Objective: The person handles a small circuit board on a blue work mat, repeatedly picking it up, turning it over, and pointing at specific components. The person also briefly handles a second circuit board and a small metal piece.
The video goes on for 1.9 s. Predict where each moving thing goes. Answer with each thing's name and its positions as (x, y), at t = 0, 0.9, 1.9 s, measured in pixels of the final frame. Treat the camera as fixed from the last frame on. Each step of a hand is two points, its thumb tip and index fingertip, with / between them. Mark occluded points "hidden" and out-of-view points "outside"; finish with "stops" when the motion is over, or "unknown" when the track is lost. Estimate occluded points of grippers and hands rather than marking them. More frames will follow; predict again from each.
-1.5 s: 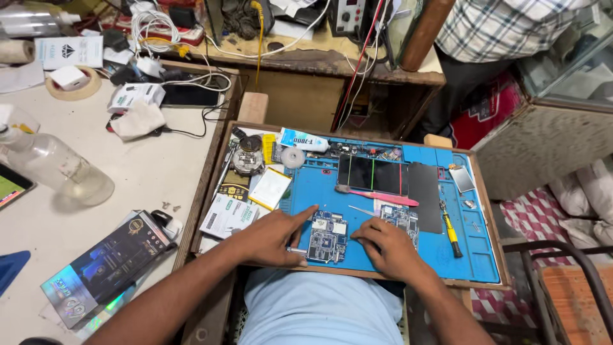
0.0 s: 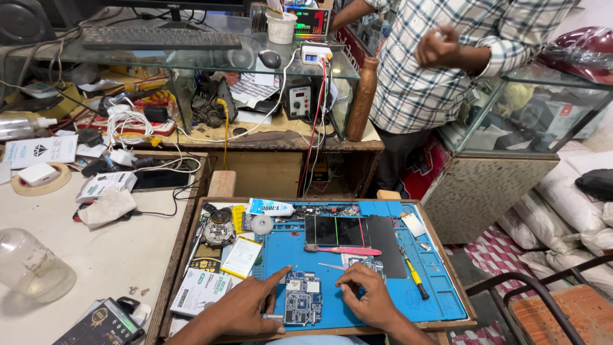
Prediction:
right hand: (344, 287)/(340, 286) (336, 300)/(329, 291) (337, 297)/(331, 290)

